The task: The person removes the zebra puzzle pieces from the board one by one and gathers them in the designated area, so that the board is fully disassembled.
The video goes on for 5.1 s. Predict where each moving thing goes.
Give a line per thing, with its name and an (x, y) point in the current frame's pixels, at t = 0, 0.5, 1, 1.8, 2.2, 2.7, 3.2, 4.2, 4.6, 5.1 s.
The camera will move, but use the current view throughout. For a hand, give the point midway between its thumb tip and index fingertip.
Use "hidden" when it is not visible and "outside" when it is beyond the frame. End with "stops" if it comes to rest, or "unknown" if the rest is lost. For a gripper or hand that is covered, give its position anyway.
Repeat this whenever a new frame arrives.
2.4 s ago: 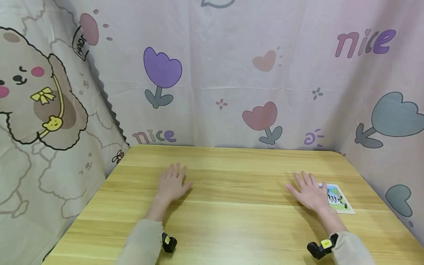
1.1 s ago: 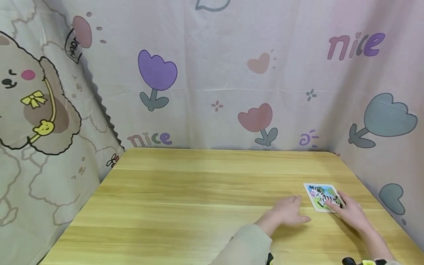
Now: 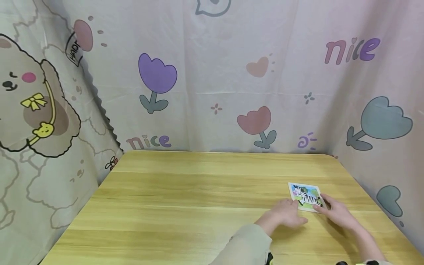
zebra puzzle board: (307, 197) (291, 193) (272, 192) (245, 194) (236, 198) (233, 202) stops
blue zebra head puzzle piece: (296, 189) (281, 185) (263, 184) (236, 186) (227, 190) (224, 194) stops
zebra mane puzzle piece: (304, 190) (288, 186) (270, 184) (244, 187) (234, 190) (232, 193) stops
sky and tree puzzle piece: (313, 191) (298, 188) (279, 186) (252, 187) (243, 190) (241, 194) stops
pink zebra muzzle puzzle piece: (297, 195) (282, 191) (263, 190) (236, 193) (226, 196) (224, 201) stops
striped zebra body puzzle piece: (307, 198) (291, 193) (272, 192) (245, 195) (236, 199) (233, 203) stops
striped zebra rump puzzle piece: (317, 199) (300, 194) (281, 193) (254, 195) (244, 199) (242, 203) stops
left hand: (302, 213) (285, 208) (264, 206) (233, 209) unknown
right hand: (316, 202) (299, 199) (280, 196) (254, 199) (244, 204) (241, 209) (240, 199) (218, 198) stops

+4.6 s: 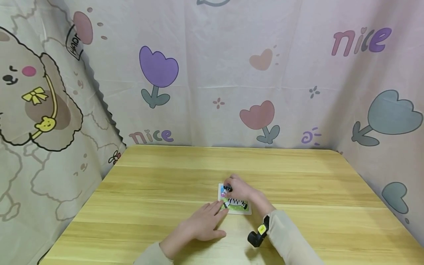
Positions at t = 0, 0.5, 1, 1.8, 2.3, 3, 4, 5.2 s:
blue zebra head puzzle piece: (225, 189) (226, 188) (225, 187) (258, 180) stops
right hand: (220, 193) (220, 192) (220, 188) (253, 180) (256, 179) (256, 178) (225, 191) (224, 192)

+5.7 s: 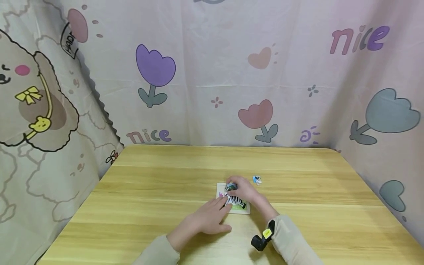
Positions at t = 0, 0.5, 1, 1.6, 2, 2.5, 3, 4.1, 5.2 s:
zebra mane puzzle piece: (231, 187) (234, 184) (254, 178) (271, 178) stops
right hand: (222, 191) (227, 184) (249, 178) (268, 178) (267, 178) (267, 179) (263, 175) (236, 192) (237, 191)

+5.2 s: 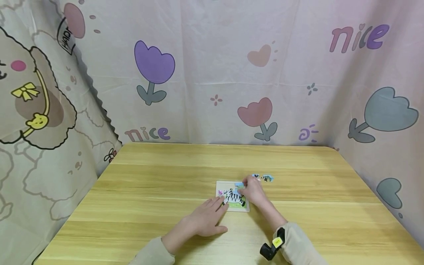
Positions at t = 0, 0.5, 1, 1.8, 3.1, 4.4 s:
sky and tree puzzle piece: (240, 186) (240, 186) (259, 179) (281, 180) hidden (279, 177)
right hand: (237, 189) (236, 187) (258, 179) (280, 179) (256, 174) (220, 197)

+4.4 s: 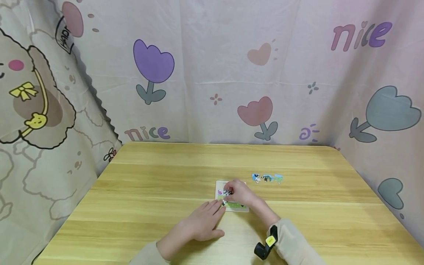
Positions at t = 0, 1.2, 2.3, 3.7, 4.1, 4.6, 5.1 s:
pink zebra muzzle puzzle piece: (223, 194) (225, 193) (259, 186) stops
right hand: (220, 197) (222, 193) (257, 187) (230, 192) (228, 197) stops

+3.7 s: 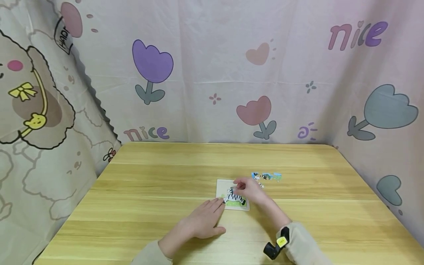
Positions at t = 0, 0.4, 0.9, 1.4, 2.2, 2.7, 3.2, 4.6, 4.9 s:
striped zebra body puzzle piece: (232, 195) (232, 195) (232, 194) (233, 192) (243, 189) (268, 186) stops
right hand: (230, 190) (227, 195) (228, 196) (229, 193) (240, 186) (264, 183) (266, 186) (237, 196) (238, 197)

